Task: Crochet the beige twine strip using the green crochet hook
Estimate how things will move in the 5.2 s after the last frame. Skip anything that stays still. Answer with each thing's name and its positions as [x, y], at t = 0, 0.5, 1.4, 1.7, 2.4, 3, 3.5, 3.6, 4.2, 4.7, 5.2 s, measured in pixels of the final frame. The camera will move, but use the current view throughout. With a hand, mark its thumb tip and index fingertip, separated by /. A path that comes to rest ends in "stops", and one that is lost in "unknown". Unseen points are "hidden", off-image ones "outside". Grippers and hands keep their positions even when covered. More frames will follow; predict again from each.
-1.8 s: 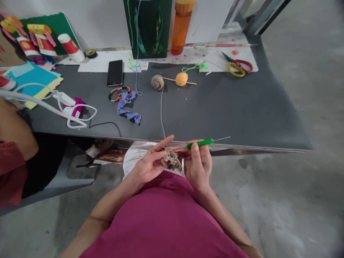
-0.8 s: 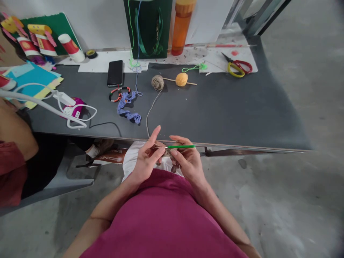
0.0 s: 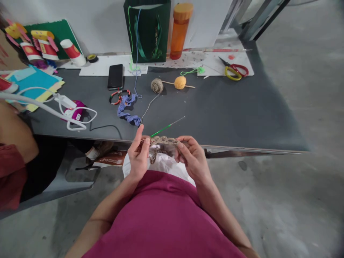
beige crocheted twine strip: [160, 142] [167, 126] [166, 123] [168, 117] [162, 98] [163, 102] [160, 102] [159, 101] [160, 104] [162, 107] [164, 108]
left hand: [149, 139]/[144, 125] [156, 123]/[161, 114] [155, 121]/[161, 116] [157, 116]/[162, 108] [157, 95]/[160, 91] [158, 101]/[163, 97] [153, 103]/[156, 108] [152, 102]/[155, 107] [132, 98]/[133, 94] [168, 118]/[168, 120] [168, 118]/[169, 121]
right hand: [178, 142]/[177, 143] [183, 124]/[181, 126] [188, 137]/[184, 134] [190, 128]/[185, 125] [184, 107]/[183, 104] [181, 109]/[177, 111] [176, 111]/[170, 112] [174, 112]/[169, 113] [174, 111]/[172, 111] [174, 116]/[170, 115] [174, 119]/[172, 118]

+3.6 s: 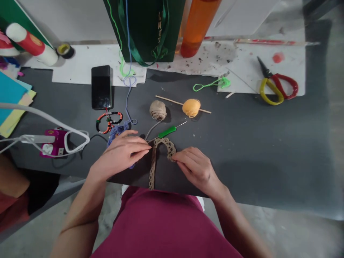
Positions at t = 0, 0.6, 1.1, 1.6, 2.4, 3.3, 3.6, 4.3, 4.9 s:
beige crocheted twine strip: [159, 141] [160, 142] [163, 142] [164, 143] [166, 144] [166, 145] stops
blue crocheted yarn piece: [118, 134] [119, 142] [115, 140] stops
left hand: [148, 149]/[153, 152] [122, 143]/[123, 133] [169, 160]/[170, 162] [170, 160]/[170, 161] [173, 160]/[172, 161] [170, 162]/[170, 164] stops
right hand: [178, 159]/[171, 161] [178, 157]/[175, 159] [177, 163]/[173, 163] [177, 163]/[175, 165] [182, 161]/[180, 164] [177, 164]/[178, 167] [177, 162]/[175, 163] stops

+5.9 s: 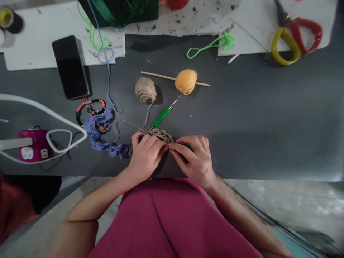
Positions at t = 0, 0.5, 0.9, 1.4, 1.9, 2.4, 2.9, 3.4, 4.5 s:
beige crocheted twine strip: [161, 134] [162, 135] [163, 134] [164, 135] [166, 135] [166, 136] [173, 136] [169, 132] [164, 139]
left hand: [166, 145]/[166, 147] [167, 147]/[168, 149] [168, 143]/[168, 145] [168, 145]/[171, 145] [166, 141]/[167, 145] [166, 143]/[169, 147] [167, 142]/[178, 125] [170, 134]/[170, 135] [167, 130]/[171, 132]
right hand: [174, 147]/[169, 148] [174, 146]/[171, 147] [174, 146]/[171, 147] [176, 145]/[173, 147] [176, 146]/[173, 146] [173, 147]/[169, 150] [177, 139]/[176, 140] [175, 134]/[176, 137] [169, 131]/[173, 129]

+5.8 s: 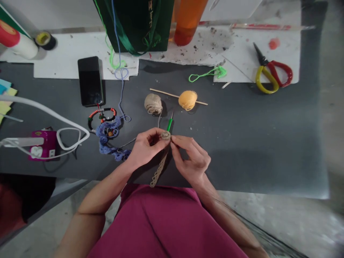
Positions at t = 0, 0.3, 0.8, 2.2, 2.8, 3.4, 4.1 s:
beige crocheted twine strip: [166, 148] [168, 149] [169, 149] [169, 146] [169, 148] [173, 140] [174, 141]
left hand: [173, 141]/[169, 139] [173, 141]/[169, 142] [174, 140]/[169, 142] [173, 148]/[172, 141] [169, 138]/[171, 139] [172, 142]/[171, 140] [169, 143]/[170, 142]
right hand: [174, 142]/[168, 141] [174, 141]/[171, 140] [173, 139]/[173, 139] [175, 141]/[174, 140] stops

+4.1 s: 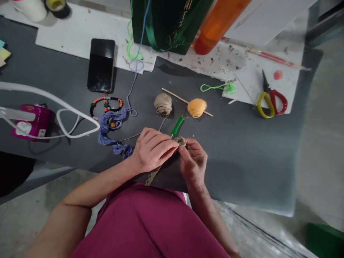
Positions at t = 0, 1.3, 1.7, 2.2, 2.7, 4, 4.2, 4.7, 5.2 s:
beige crocheted twine strip: [180, 143] [180, 145] [179, 143] [175, 149] [171, 152] [176, 148] [178, 149] [177, 148] [177, 152]
left hand: [175, 145]/[177, 144] [177, 148]/[176, 144] [172, 146]/[173, 146] [174, 146]/[173, 144] [172, 148]/[172, 145] [174, 151]/[171, 148] [176, 151]/[173, 150] [172, 152]/[176, 154] [170, 150]/[174, 150]
right hand: [176, 144]/[177, 144] [183, 144]/[181, 143] [179, 142]/[180, 142] [179, 146]/[180, 148] [178, 148]/[174, 151] [179, 149]/[180, 148] [177, 151]/[181, 150] stops

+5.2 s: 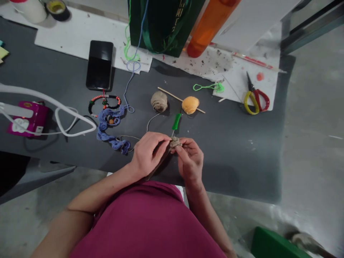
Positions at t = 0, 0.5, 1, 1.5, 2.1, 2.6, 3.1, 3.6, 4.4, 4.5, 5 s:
beige crocheted twine strip: [174, 145] [171, 152] [173, 155] [172, 154] [174, 150] [173, 145] [169, 147] [170, 145] [172, 159] [172, 159] [180, 141]
left hand: [167, 142]/[171, 143] [173, 150]/[175, 145] [175, 150]/[177, 146] [174, 148]/[176, 144] [173, 146]/[168, 145] [173, 151]/[169, 140] [168, 154]/[172, 146] [170, 159]/[168, 151] [138, 172]/[156, 161] [147, 174]/[156, 167] [168, 139]/[170, 137]
right hand: [174, 145]/[177, 144] [176, 149]/[175, 147] [177, 148]/[175, 148] [178, 147]/[175, 145] [178, 145]/[180, 146] [178, 142]/[180, 140] [176, 141]/[181, 140] [176, 142]/[181, 139] [187, 135]/[189, 136] [187, 135]/[188, 137] [191, 138]/[192, 136]

